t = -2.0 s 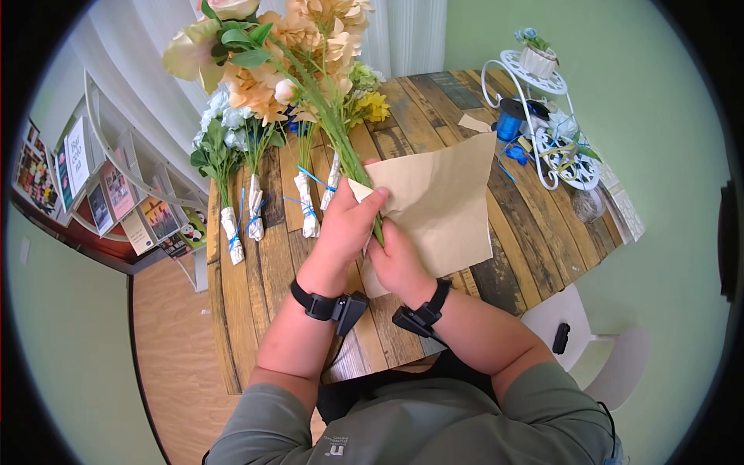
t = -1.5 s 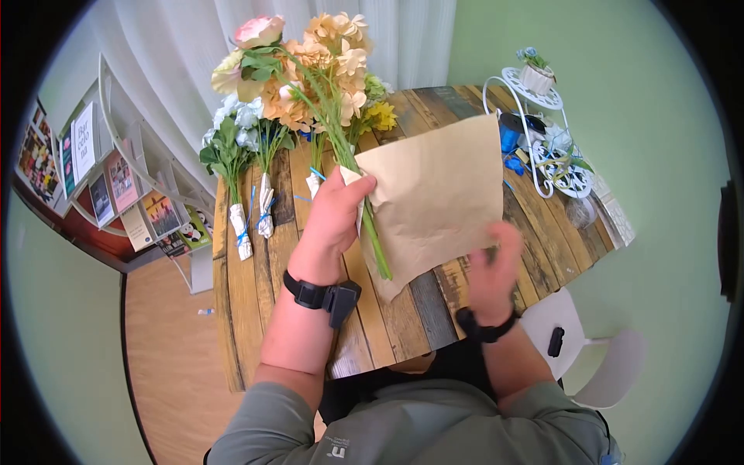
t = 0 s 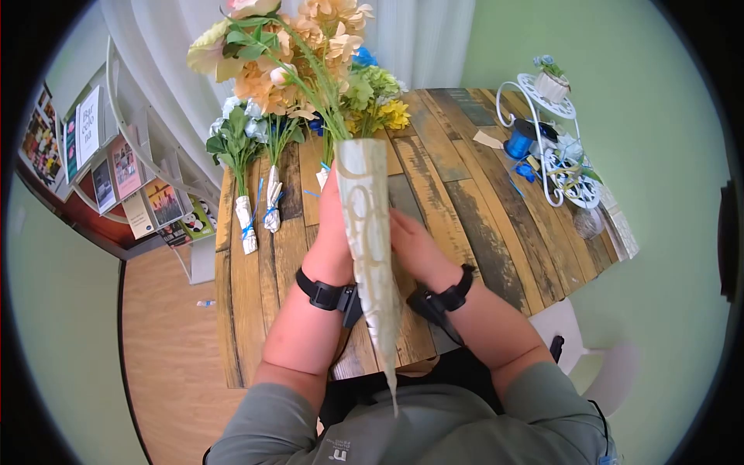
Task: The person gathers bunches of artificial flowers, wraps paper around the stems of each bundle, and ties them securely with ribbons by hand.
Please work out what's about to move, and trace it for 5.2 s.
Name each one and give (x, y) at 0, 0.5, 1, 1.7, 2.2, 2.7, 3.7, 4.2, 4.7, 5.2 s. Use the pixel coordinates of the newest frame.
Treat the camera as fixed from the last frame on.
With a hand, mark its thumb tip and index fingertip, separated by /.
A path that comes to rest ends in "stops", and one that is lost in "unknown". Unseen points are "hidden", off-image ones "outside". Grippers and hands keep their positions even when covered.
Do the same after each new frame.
peach and pink artificial flower bunch: (300, 64) (320, 69) (283, 65) (381, 54) (369, 59) (382, 66) (374, 51) (357, 57) (329, 58) (304, 65)
patterned wrapping paper with tan back: (370, 238) (416, 244) (352, 240) (398, 230) (414, 221) (387, 237) (406, 234) (367, 236) (377, 245) (366, 242)
left hand: (362, 172)/(371, 164) (365, 159)/(385, 155) (354, 166)/(384, 164) (380, 170)/(379, 155) (374, 171)/(369, 157) (371, 180)/(376, 174) (382, 172)/(372, 148) (358, 167)/(383, 150) (368, 162)/(392, 162) (363, 160)/(393, 147)
right hand: (384, 215)/(370, 214) (378, 241)/(369, 230) (391, 225)/(369, 226) (428, 195)/(406, 195) (440, 225)/(446, 225) (408, 263)/(429, 265) (385, 231)/(377, 221) (389, 232)/(371, 225) (388, 229)/(369, 221) (389, 232)/(365, 228)

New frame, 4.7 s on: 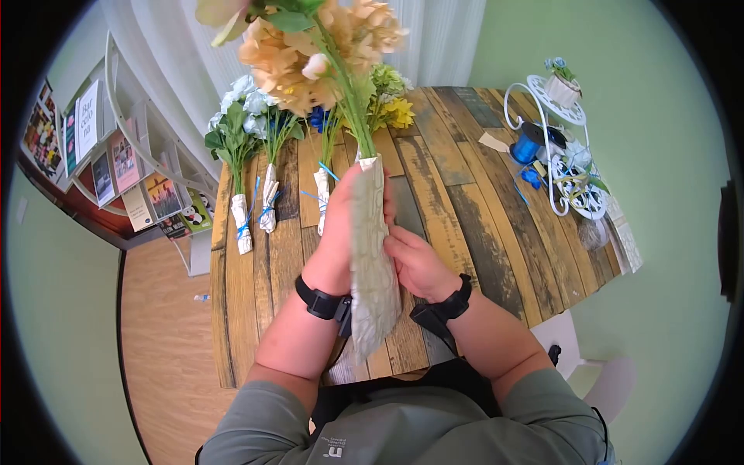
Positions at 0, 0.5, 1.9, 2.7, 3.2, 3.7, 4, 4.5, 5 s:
peach and pink artificial flower bunch: (325, 56) (298, 63) (354, 58) (267, 82) (305, 61) (290, 59) (339, 55) (330, 65) (309, 80)
patterned wrapping paper with tan back: (372, 256) (360, 253) (378, 256) (388, 257) (383, 255) (380, 255) (382, 251) (379, 231) (381, 240)
left hand: (364, 169)/(390, 170) (358, 168)/(391, 153) (362, 168)/(385, 167) (347, 182)/(378, 180) (371, 167)/(379, 172) (335, 162)/(359, 183) (360, 161)/(371, 180) (345, 159)/(365, 165) (352, 161)/(371, 175)
right hand: (384, 238)/(365, 227) (385, 242)/(360, 235) (393, 240)/(363, 242) (392, 245)/(390, 278) (379, 243)/(365, 244) (390, 246)/(378, 270) (385, 243)/(374, 229) (383, 245)/(374, 238) (383, 243)/(371, 236)

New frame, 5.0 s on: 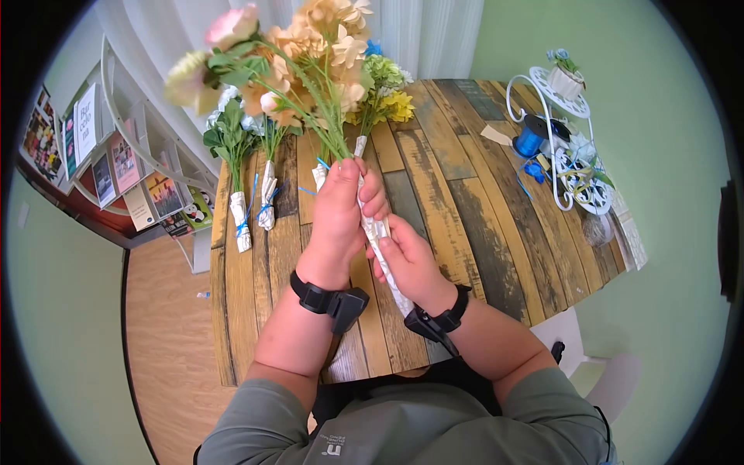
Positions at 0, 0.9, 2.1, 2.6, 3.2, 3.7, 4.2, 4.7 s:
peach and pink artificial flower bunch: (300, 76) (238, 71) (215, 99) (223, 91) (189, 143) (172, 153) (168, 157) (171, 159)
patterned wrapping paper with tan back: (378, 238) (363, 227) (361, 228) (367, 209) (348, 205) (357, 198) (375, 195) (379, 195)
left hand: (345, 158)/(366, 171) (330, 152)/(346, 168) (318, 156)/(329, 172) (339, 158)/(343, 143) (268, 150)/(293, 167) (271, 151)/(291, 165) (267, 155)/(291, 164) (260, 156)/(282, 160)
right hand: (380, 241)/(368, 234) (366, 253)/(365, 228) (383, 231)/(375, 239) (389, 224)/(382, 233) (404, 213)/(392, 219) (424, 210)/(412, 211) (435, 205)/(425, 204) (442, 201)/(432, 200)

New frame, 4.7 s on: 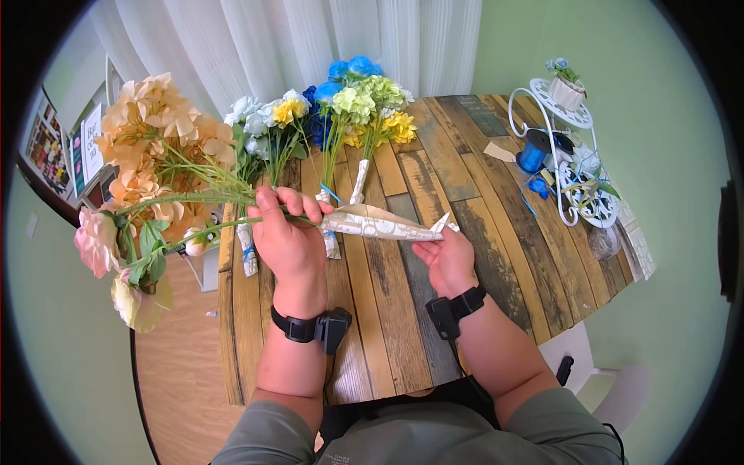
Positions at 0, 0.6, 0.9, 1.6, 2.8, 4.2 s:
peach and pink artificial flower bunch: (174, 192) (234, 142) (240, 138) (182, 134) (418, 91) (299, 96)
patterned wrapping paper with tan back: (379, 224) (380, 260) (378, 263) (349, 283) (399, 270) (368, 252)
left hand: (259, 192)/(280, 194) (313, 192)/(330, 202) (314, 192)/(333, 195) (231, 197)/(252, 194) (396, 223)/(406, 212) (352, 192)/(356, 193)
right hand: (444, 225)/(434, 224) (405, 236)/(398, 244) (395, 243)/(389, 251) (459, 202)/(447, 198) (387, 258)/(380, 261) (381, 266)/(390, 271)

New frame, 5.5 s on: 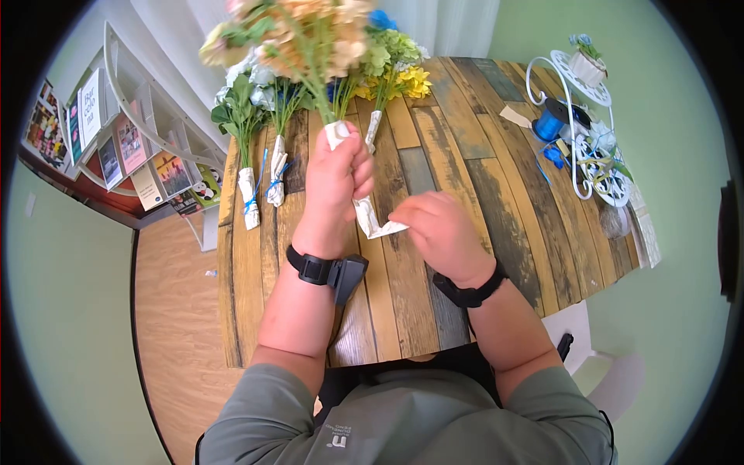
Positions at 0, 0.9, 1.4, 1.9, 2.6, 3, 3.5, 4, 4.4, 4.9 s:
peach and pink artificial flower bunch: (312, 52) (345, 50) (415, 31) (436, 79) (465, 52) (530, 114) (506, 129) (540, 142) (528, 135) (509, 117)
patterned wrapping paper with tan back: (363, 205) (403, 198) (418, 195) (414, 198) (428, 201) (469, 245) (478, 247) (502, 253) (497, 253) (489, 243)
left hand: (353, 134)/(351, 131) (404, 154)/(406, 155) (428, 178)/(434, 166) (428, 181)/(432, 188) (443, 183)/(454, 183) (484, 222)/(492, 227) (491, 238)/(491, 242) (517, 247)/(518, 260) (510, 244)/(508, 260) (501, 234)/(495, 248)
right hand: (412, 224)/(396, 217) (410, 198)/(407, 192) (414, 195)/(403, 191) (413, 196)/(404, 184) (447, 197)/(422, 186) (487, 251)/(456, 266) (494, 255)/(469, 272) (510, 263)/(490, 274) (510, 271)/(496, 280) (615, 147)/(611, 146)

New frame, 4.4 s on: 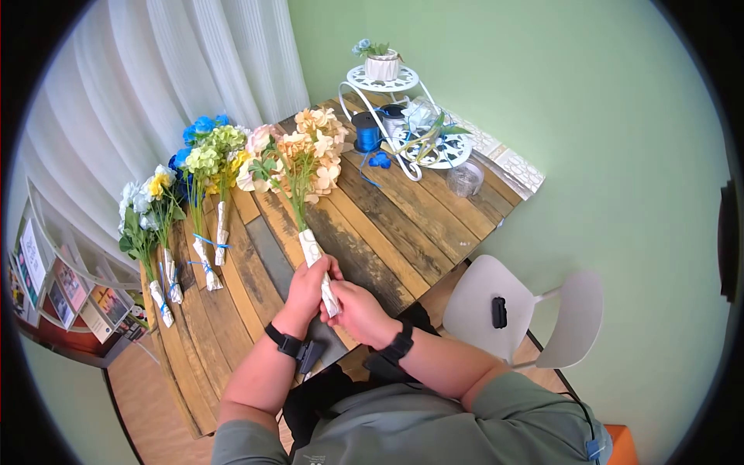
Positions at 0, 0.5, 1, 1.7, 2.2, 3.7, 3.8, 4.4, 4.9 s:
peach and pink artificial flower bunch: (296, 169) (287, 162) (282, 161) (260, 183) stops
patterned wrapping paper with tan back: (319, 270) (313, 265) (313, 266) (296, 268) (308, 274) (306, 267) (305, 267) (310, 272) (316, 270)
thin blue ribbon strip: hidden (410, 126) (418, 79) (385, 271) (320, 270) (346, 255) (352, 253) (328, 277) (359, 256)
left hand: (326, 258)/(334, 271) (320, 253)/(321, 266) (319, 255)/(321, 266) (304, 255)/(307, 263) (313, 259)/(319, 269) (310, 256)/(313, 260) (311, 256)/(314, 261) (315, 260)/(320, 265) (321, 257)/(325, 266)
right hand: (337, 279)/(329, 291) (412, 119)/(414, 119) (417, 66)/(419, 69) (419, 248)/(415, 248) (326, 287)/(325, 290) (395, 236)/(395, 241) (404, 236)/(404, 240) (330, 281)/(332, 272) (373, 245)/(369, 254)

